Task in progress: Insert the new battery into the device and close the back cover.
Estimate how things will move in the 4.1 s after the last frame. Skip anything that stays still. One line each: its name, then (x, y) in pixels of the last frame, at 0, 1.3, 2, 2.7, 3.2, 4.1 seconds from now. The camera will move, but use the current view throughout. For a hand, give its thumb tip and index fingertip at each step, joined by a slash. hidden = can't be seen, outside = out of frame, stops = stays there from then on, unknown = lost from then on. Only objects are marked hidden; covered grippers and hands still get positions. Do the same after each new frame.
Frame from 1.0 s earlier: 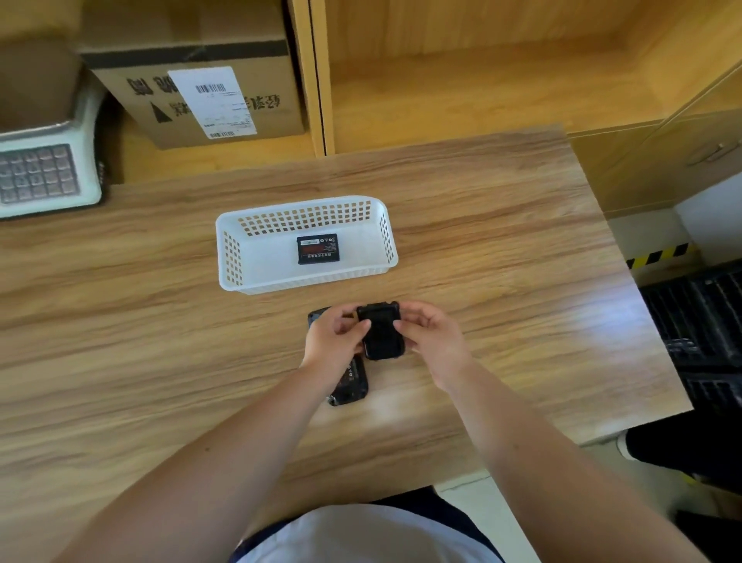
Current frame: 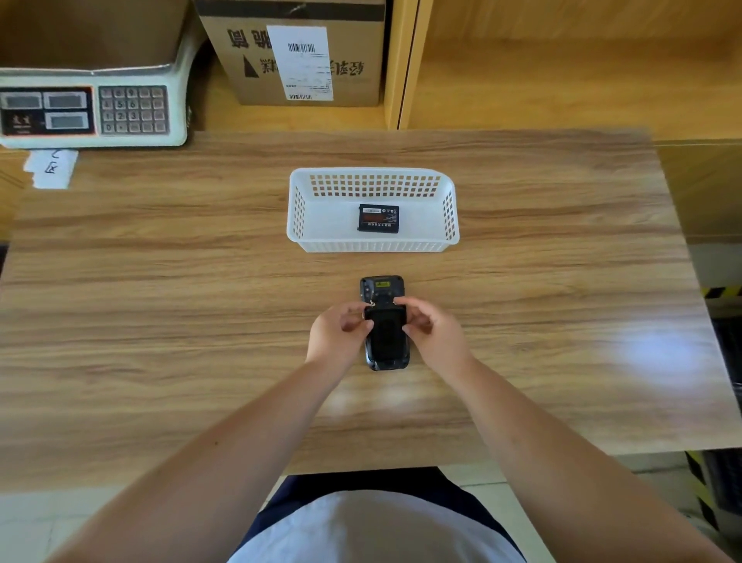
left hand: (369, 321)/(368, 306) (380, 307)/(351, 289) (381, 319)/(358, 289) (375, 380)/(380, 336) (373, 310)/(370, 296) (373, 311)/(369, 298)
right hand: (407, 330)/(393, 301) (396, 306)/(412, 312) (396, 312)/(405, 307) (395, 375)/(390, 348) (392, 311)/(396, 301) (393, 309)/(400, 306)

